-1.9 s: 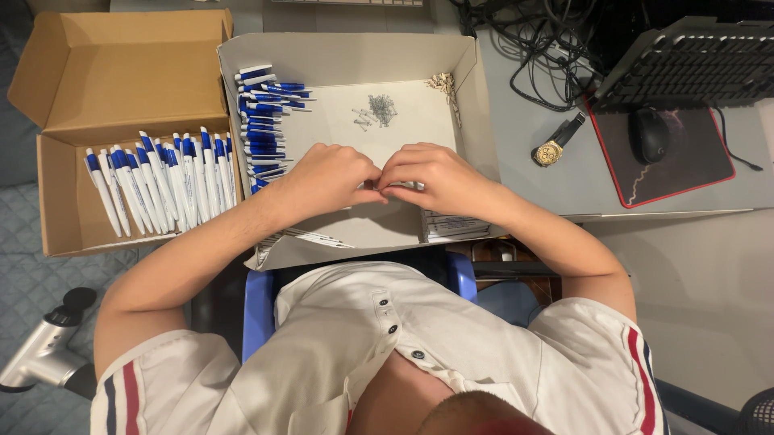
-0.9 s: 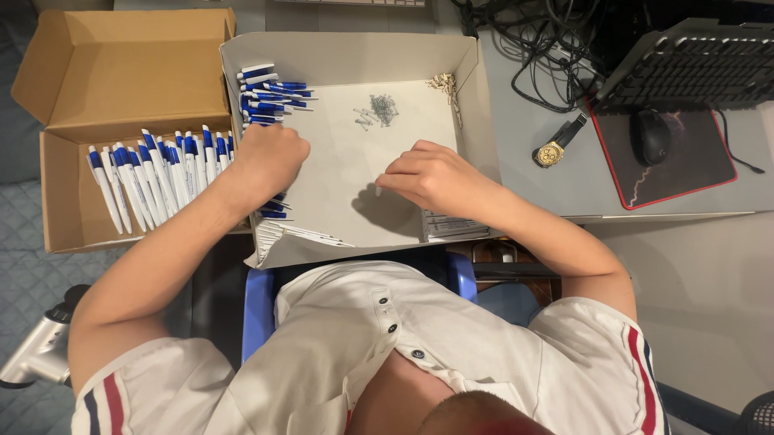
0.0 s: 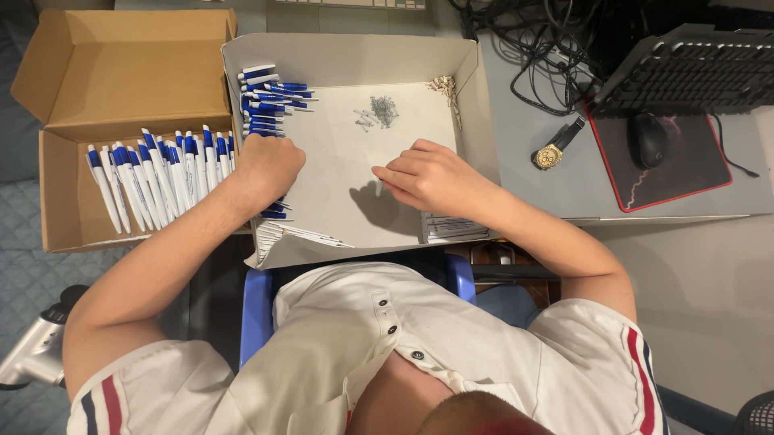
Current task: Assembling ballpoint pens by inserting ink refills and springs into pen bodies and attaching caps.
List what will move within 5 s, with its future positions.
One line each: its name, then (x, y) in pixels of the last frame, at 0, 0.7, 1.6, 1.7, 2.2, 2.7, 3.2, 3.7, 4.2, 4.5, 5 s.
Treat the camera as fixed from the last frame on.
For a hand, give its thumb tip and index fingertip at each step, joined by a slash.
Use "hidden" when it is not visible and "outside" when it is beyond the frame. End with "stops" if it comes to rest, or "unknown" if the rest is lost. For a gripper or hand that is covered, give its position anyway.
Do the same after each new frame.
white pen barrel: hidden hidden hidden hidden hidden hidden (417, 181) (420, 191) (424, 203) (427, 211) (421, 210)
blue pen cap with white clicker: hidden hidden hidden hidden hidden hidden (317, 119) (357, 163) (374, 194) (378, 207) (378, 211)
left hand: (280, 166)/(279, 176) (275, 155)/(277, 163) (269, 103)/(279, 98) (266, 104)/(279, 104) (269, 106)/(280, 110) (287, 111)/(288, 112) (320, 125)/(311, 116) (359, 167)/(361, 157) (376, 198)/(382, 189) (380, 209)/(388, 202) (381, 215)/(391, 206)
right hand: (383, 181)/(377, 175) (384, 179)/(378, 175) (386, 179)/(378, 169) (386, 180)/(376, 169) (387, 182)/(377, 175) (386, 185)/(375, 179) (396, 172)/(380, 169) (401, 171)/(388, 170) (402, 194)/(391, 194) (402, 205)/(389, 203) (401, 211)/(389, 193)

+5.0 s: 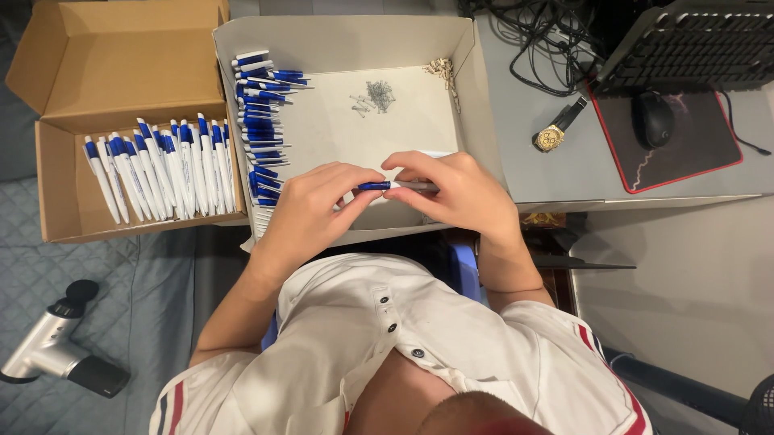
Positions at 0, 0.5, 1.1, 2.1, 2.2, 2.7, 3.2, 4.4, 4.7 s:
white pen barrel: (415, 185) (413, 186) (403, 173) stops
blue pen cap with white clicker: (370, 186) (358, 184) (343, 182) (353, 181) (355, 183) (348, 177) (352, 178) hidden hidden
left hand: (374, 191)/(384, 181) (379, 190)/(395, 183) (360, 185)/(364, 174) (370, 184)/(382, 166) (371, 184)/(385, 168) (363, 178)/(373, 172) (367, 180)/(377, 171) (360, 174)/(373, 177) (360, 173)/(373, 181)
right hand: (395, 188)/(382, 169) (390, 187)/(400, 173) (435, 174)/(429, 164) (440, 163)/(429, 175) (440, 162)/(431, 180) (428, 169)/(428, 141) (431, 165)/(424, 164) (420, 174)/(420, 146) (426, 168)/(416, 166)

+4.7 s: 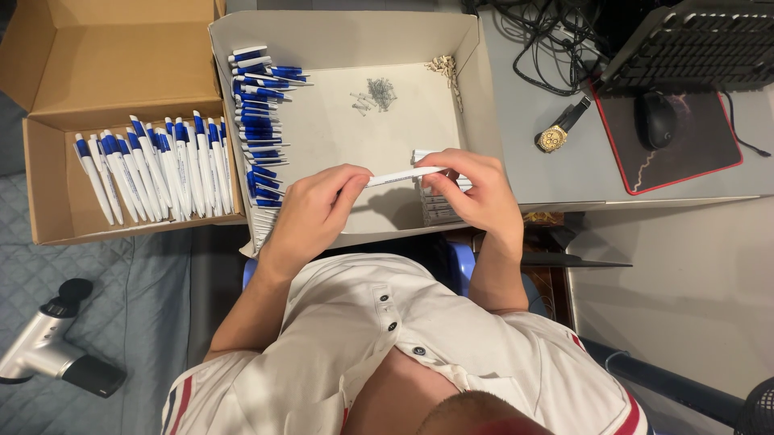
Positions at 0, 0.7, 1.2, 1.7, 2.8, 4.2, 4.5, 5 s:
left hand: (362, 176)/(375, 183) (377, 193)/(380, 181) (374, 196)/(379, 181) (369, 186)/(377, 184) (378, 193)/(379, 186) (371, 179)/(375, 192) (372, 182)/(380, 188) (377, 189)/(381, 187)
right hand: (429, 171)/(419, 169) (428, 173)/(427, 192) (432, 171)/(446, 207) (423, 178)/(422, 156) (423, 176)/(421, 193) (422, 179)/(410, 178) (423, 174)/(413, 185) (427, 174)/(419, 194)

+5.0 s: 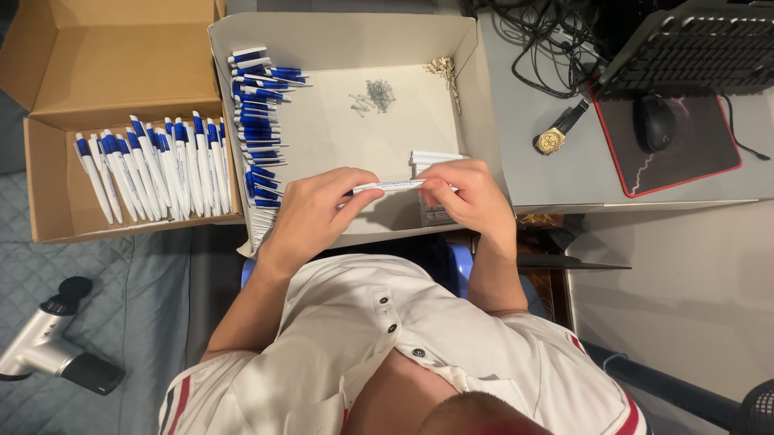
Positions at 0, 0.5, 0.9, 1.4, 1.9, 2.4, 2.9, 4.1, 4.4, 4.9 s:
white pen barrel: (398, 185) (399, 182) (397, 182) (377, 188) (226, 189) (132, 217) (136, 201) (87, 139) (94, 143) (107, 148)
blue pen cap with white clicker: (347, 193) (347, 190) (347, 187) (313, 190) (140, 158) (62, 155) (71, 139) (78, 116) (84, 122) (102, 132)
left hand: (375, 190)/(380, 188) (370, 179)/(370, 192) (372, 187)/(376, 177) (337, 196)/(335, 179) (168, 161)/(128, 138) (68, 151)/(55, 138) (74, 131)/(68, 131) (91, 132)/(79, 119) (112, 135)/(77, 123) (119, 140)/(94, 134)
right hand: (425, 175)/(417, 195) (416, 179)/(401, 174) (417, 178)/(409, 185) (419, 188)/(404, 191) (435, 173)/(430, 174) (427, 156)/(422, 166) stops

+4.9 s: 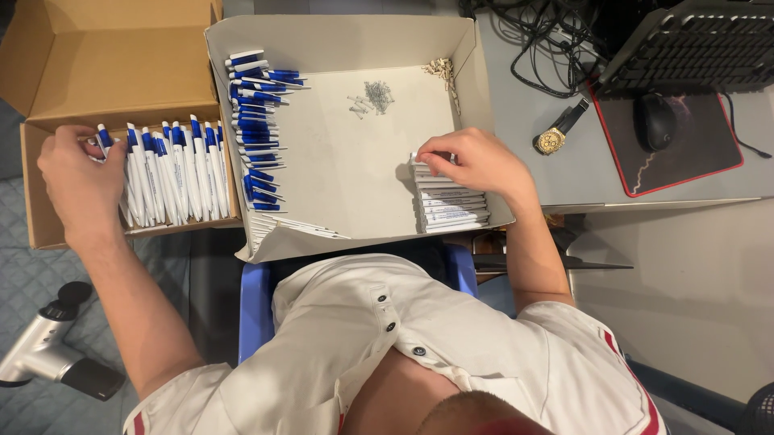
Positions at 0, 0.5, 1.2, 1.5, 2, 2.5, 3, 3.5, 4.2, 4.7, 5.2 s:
white pen barrel: (109, 152) (123, 176) stops
thin white ink refill: hidden hidden hidden hidden hidden hidden (338, 234) (341, 215) (397, 153) (412, 141) (409, 144)
left hand: (120, 144)/(96, 138) (73, 138)/(81, 126) (294, 159)/(308, 158) (327, 211)/(331, 203) (324, 233)/(320, 228) (322, 225)/(320, 228) (321, 225)/(319, 229) (332, 227)/(326, 226) (391, 143)/(391, 140) (400, 127)/(402, 123) (356, 116)/(363, 105)

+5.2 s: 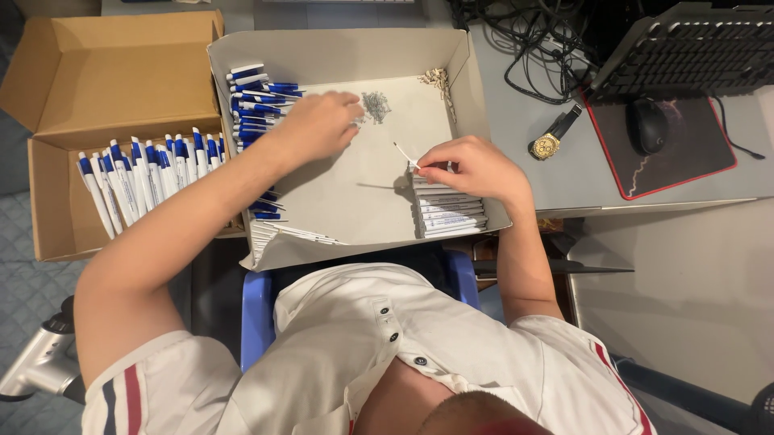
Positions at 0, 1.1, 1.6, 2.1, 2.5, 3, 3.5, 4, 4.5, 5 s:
small metal spring: hidden hidden hidden hidden hidden (349, 78) (355, 82) (362, 77) (364, 96) (366, 124)
left hand: (354, 129)/(360, 118) (348, 144)/(354, 125) (343, 135)/(345, 134) (341, 130)/(348, 120) (340, 120)/(347, 111) (329, 79)/(345, 78) (334, 81)/(349, 79) (346, 68)/(354, 68) (339, 67)/(358, 64) (360, 129)/(363, 128)

